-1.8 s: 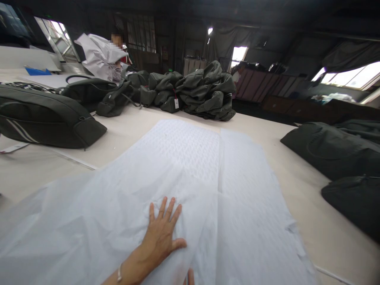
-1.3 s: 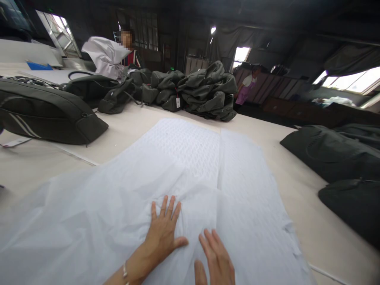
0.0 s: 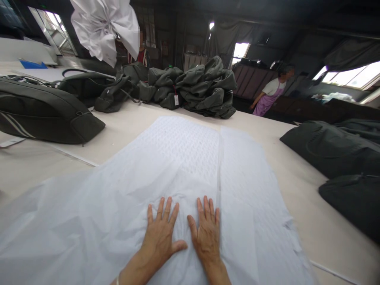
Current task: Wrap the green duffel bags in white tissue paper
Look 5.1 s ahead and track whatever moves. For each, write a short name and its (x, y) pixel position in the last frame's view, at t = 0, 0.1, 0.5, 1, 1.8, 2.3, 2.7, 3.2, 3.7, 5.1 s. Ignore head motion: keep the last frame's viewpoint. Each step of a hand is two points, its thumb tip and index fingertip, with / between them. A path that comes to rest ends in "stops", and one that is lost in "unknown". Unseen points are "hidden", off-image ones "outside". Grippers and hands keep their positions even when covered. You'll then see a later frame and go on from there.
white tissue paper sheet: (125, 223) (125, 224) (118, 227) (141, 198) (134, 234) (120, 254) (107, 277) (118, 239) (121, 239) hidden
left hand: (182, 241)/(178, 205) (182, 241)/(178, 204) (181, 235)/(195, 221) (184, 231)/(197, 214) (195, 234)/(200, 218) (196, 237)/(200, 221) (200, 241)/(200, 221) stops
right hand: (190, 217)/(198, 199) (190, 217)/(198, 199) (193, 215)/(197, 199) (203, 212)/(199, 196) outside outside unknown

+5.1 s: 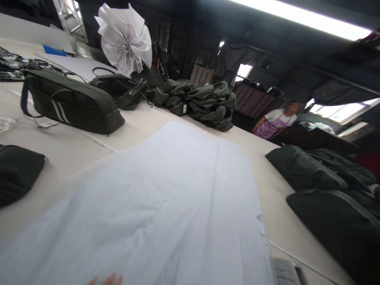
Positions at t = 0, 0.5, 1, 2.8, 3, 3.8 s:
white tissue paper sheet: hidden hidden (96, 280) (126, 226) (128, 225) (129, 224)

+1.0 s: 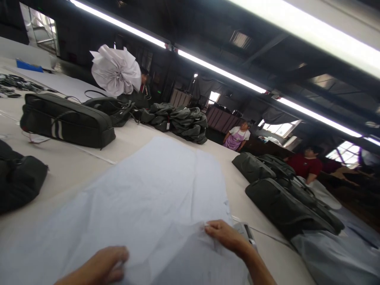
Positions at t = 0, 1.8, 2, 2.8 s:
white tissue paper sheet: (122, 234) (128, 217) stops
left hand: (119, 275)/(124, 265) (175, 232)/(178, 209) (176, 232)/(178, 210) (172, 230)/(175, 212)

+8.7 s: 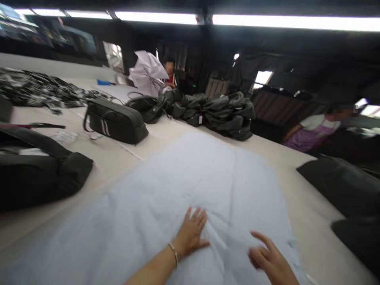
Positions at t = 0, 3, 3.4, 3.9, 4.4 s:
white tissue paper sheet: (154, 226) (126, 283) outside outside outside
left hand: (211, 251)/(210, 220) outside outside outside outside
right hand: (233, 226)/(235, 223) outside unknown

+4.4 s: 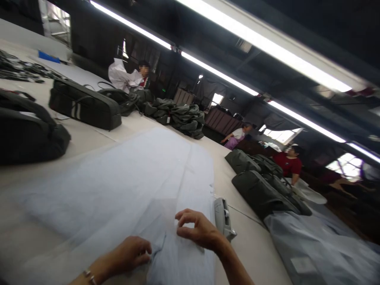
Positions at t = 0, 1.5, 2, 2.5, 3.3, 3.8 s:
white tissue paper sheet: (122, 210) hidden hidden (115, 216) (123, 209) (121, 208)

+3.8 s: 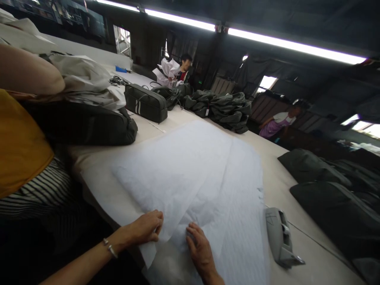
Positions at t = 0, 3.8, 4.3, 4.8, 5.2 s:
white tissue paper sheet: (169, 190) (176, 192) (180, 193) (185, 193) (180, 196)
left hand: (156, 239)/(156, 236) (184, 215)/(182, 208) unknown
right hand: (189, 236)/(186, 228) (306, 251)/(295, 249) unknown

